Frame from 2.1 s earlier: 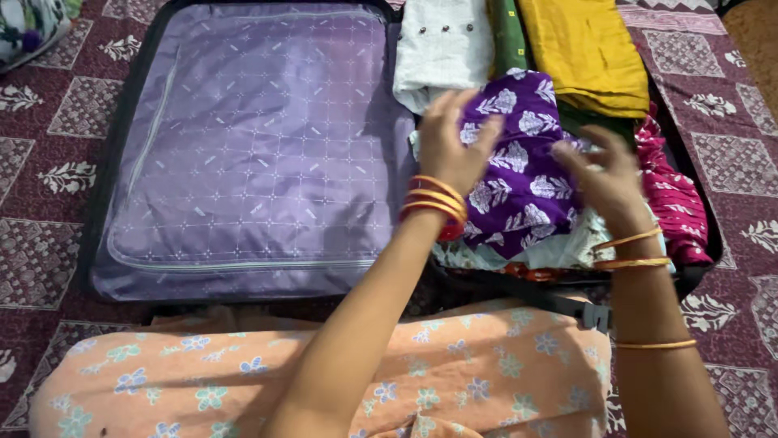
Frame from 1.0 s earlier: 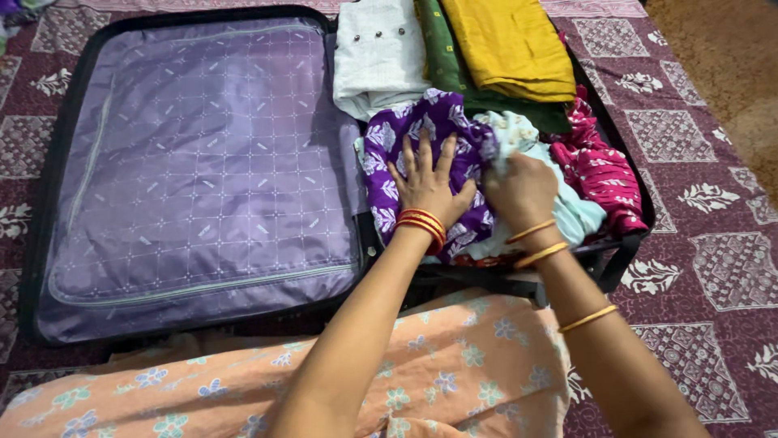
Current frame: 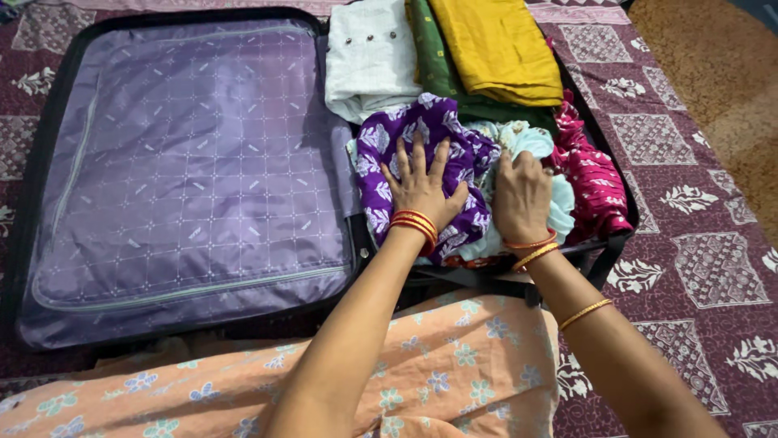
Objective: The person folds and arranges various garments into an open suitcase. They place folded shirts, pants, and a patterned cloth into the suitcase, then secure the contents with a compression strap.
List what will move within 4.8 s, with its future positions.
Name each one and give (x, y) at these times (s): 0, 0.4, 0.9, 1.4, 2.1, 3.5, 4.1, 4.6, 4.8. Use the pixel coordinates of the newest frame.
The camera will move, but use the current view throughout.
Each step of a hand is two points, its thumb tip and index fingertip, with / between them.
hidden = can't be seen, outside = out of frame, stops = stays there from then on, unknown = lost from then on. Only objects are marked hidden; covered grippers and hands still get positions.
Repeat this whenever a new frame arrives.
purple floral garment: (423, 170) (427, 168) (433, 172) (441, 172) (437, 173) (420, 199) (409, 187) stops
light blue floral garment: (520, 183) (535, 168) (535, 177) (551, 169) (548, 175) (538, 191) (519, 189) (518, 181) (518, 180)
left hand: (465, 187)/(445, 137) (481, 175)/(453, 120) (483, 183)/(457, 130) (488, 177)/(466, 117) (487, 197)/(460, 135) (456, 176)/(422, 143) (433, 255)/(457, 173) (432, 247)/(453, 172) (436, 259)/(452, 176)
right hand: (507, 182)/(505, 159) (534, 168)/(523, 148) (533, 170)/(568, 172) (550, 135)/(556, 135) (570, 154)/(583, 156) (479, 164)/(487, 137) (520, 171)/(537, 142) (539, 186)/(566, 164) (541, 197)/(566, 170)

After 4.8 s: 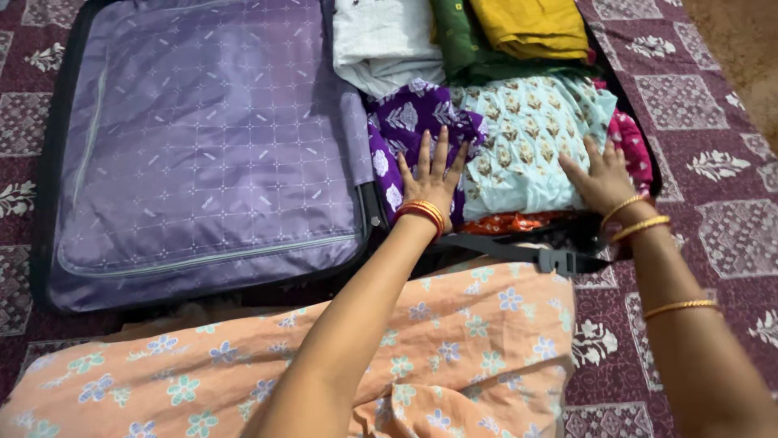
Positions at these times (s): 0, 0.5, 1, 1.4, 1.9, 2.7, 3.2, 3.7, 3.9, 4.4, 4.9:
purple floral garment: (421, 148) (425, 149) (421, 154) (429, 163) (430, 155) stops
black strap with grey buckle socket: (556, 262) (556, 262) (556, 262) (559, 254) (545, 11) (518, 1) outside outside outside outside outside
folded mustard yellow garment: (532, 24) (532, 24) (532, 24) (532, 24) (532, 24) (516, 34) (521, 57) (521, 43) stops
left hand: (448, 226)/(467, 141) (450, 221)/(468, 138) (446, 225)/(467, 144) (467, 242)/(465, 159) (474, 158)/(465, 128) (501, 30)/outside (490, 44)/(475, 8) outside outside outside outside
right hand: (559, 165)/(587, 137) (565, 172)/(594, 147) (556, 291)/(567, 246) (547, 265)/(556, 251) (527, 20)/(531, 35) (493, 39)/(506, 40) outside outside outside outside (471, 1)/outside

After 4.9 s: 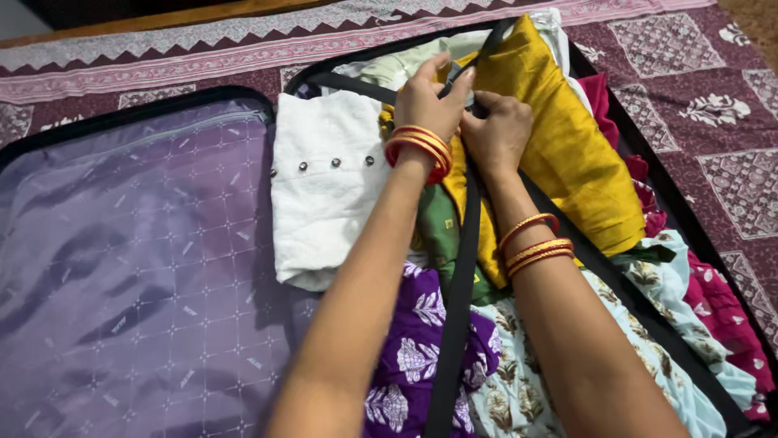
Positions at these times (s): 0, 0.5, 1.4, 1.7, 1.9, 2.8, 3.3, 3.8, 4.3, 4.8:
black strap with grey buckle socket: (472, 102) (473, 113) (482, 101) (484, 107) (480, 115) (479, 135) (479, 133) (473, 143) (508, 151) (513, 152)
black strap with grey buckle clip: (455, 80) (456, 91) (466, 94) (468, 96) (468, 102) (468, 114) (463, 112) (470, 118) (490, 92) (497, 96)
left hand: (471, 74)/(447, 58) (462, 91)/(463, 95) (460, 111)/(474, 94) (468, 97)/(475, 76) (467, 93)/(475, 97) (474, 115)/(484, 102) (472, 111)/(472, 91) (468, 112)/(474, 91) (515, 108)/(492, 88) (518, 99)/(506, 102)
right hand: (460, 102)/(473, 91) (457, 113)/(478, 106) (487, 104)/(485, 102) (483, 111)/(485, 112) (477, 114)/(480, 120) (501, 105)/(510, 88) (499, 106)/(497, 98) (488, 120)/(485, 109) (512, 110)/(518, 97) (515, 108)/(522, 105)

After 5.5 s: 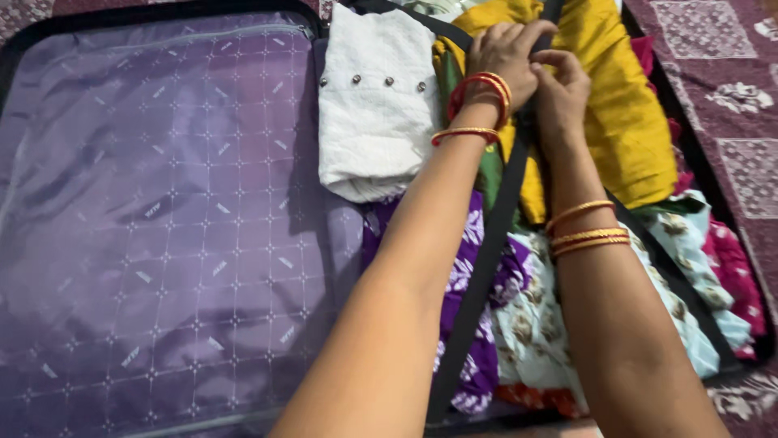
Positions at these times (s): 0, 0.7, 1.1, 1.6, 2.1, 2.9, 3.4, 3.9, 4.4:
black strap with grey buckle socket: (532, 97) (549, 138) (542, 150) (539, 145) (547, 174) stops
black strap with grey buckle clip: (541, 46) (541, 137) stops
left hand: (532, 63)/(549, 29) (550, 207)/(545, 167) (520, 282)/(473, 234) (445, 317)/(430, 283) (484, 261)/(466, 205) (419, 204)/(360, 145) (457, 226)/(439, 189) (446, 274)/(441, 258) (146, 341)/(117, 307)
right hand: (534, 68)/(537, 57) (557, 161)/(577, 135) (631, 228)/(639, 225) (698, 289)/(689, 293) (528, 262)/(551, 213) (346, 126)/(335, 90) (393, 145)/(385, 111) (418, 194)/(416, 173) (320, 339)/(313, 308)

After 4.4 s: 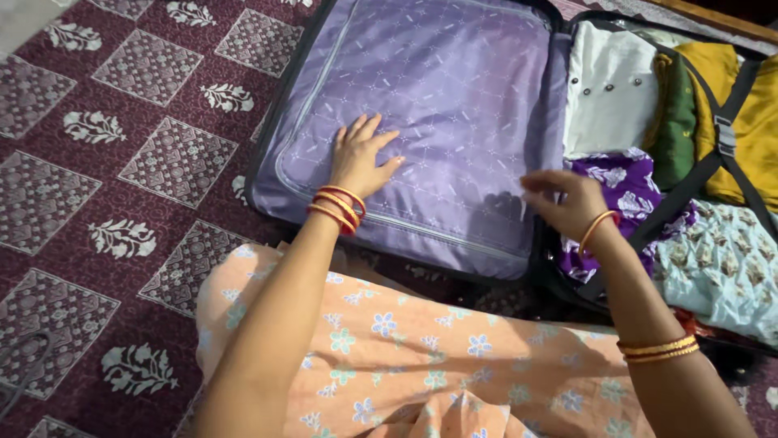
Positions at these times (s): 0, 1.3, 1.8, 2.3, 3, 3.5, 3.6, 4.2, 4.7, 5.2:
purple zippered divider flap: (432, 122) (432, 122) (432, 122) (432, 122) (432, 122) (438, 130) (425, 124) (433, 149) (433, 147) (427, 148)
left hand: (402, 161)/(398, 133) (405, 136)/(401, 114) (404, 135)/(402, 112) (401, 133)/(396, 111) (389, 124)/(386, 106) (301, 77)/(301, 72) (306, 78)/(306, 74) (332, 146)/(312, 138) (353, 143)/(336, 136) (305, 123)/(301, 125)
right hand: (527, 197)/(526, 180) (544, 49)/(554, 54) (552, 56)/(568, 55) (555, 44)/(571, 52) (356, 28)/(354, 28) (316, 148)/(324, 142) (309, 171)/(317, 164) (296, 240)/(292, 228) (399, 259)/(397, 253) (396, 263)/(393, 256)

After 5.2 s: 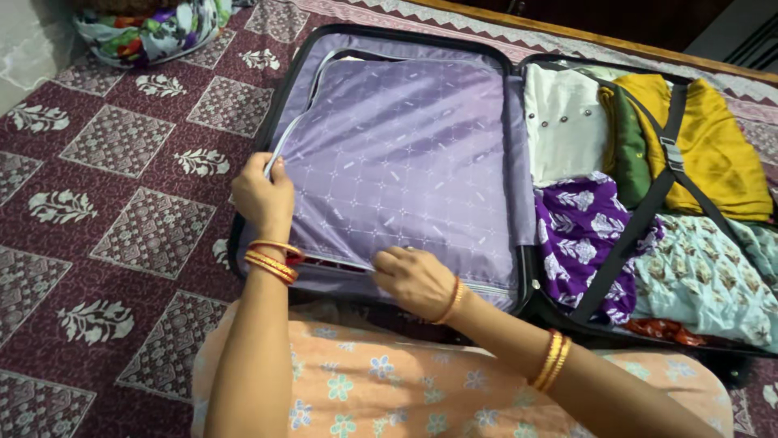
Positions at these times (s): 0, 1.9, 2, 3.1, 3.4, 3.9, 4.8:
purple zippered divider flap: (401, 170) (581, 197) (582, 204) (583, 186) (550, 159) stops
blue top with white embroidery: hidden (376, 100) (376, 100) (376, 100) (376, 100) (371, 97) (359, 94)
left hand: (278, 160)/(274, 161) (427, 215)/(412, 181) (407, 188)/(385, 157) (389, 195)/(353, 158) (388, 190)/(349, 150) (384, 180)/(346, 142) (383, 181)/(344, 144)
right hand: (385, 287)/(381, 280) (650, 205)/(682, 189) (502, 224)/(500, 198) (612, 161)/(629, 137) (630, 133)/(646, 118) (420, 105)/(438, 107) (404, 117)/(400, 110)

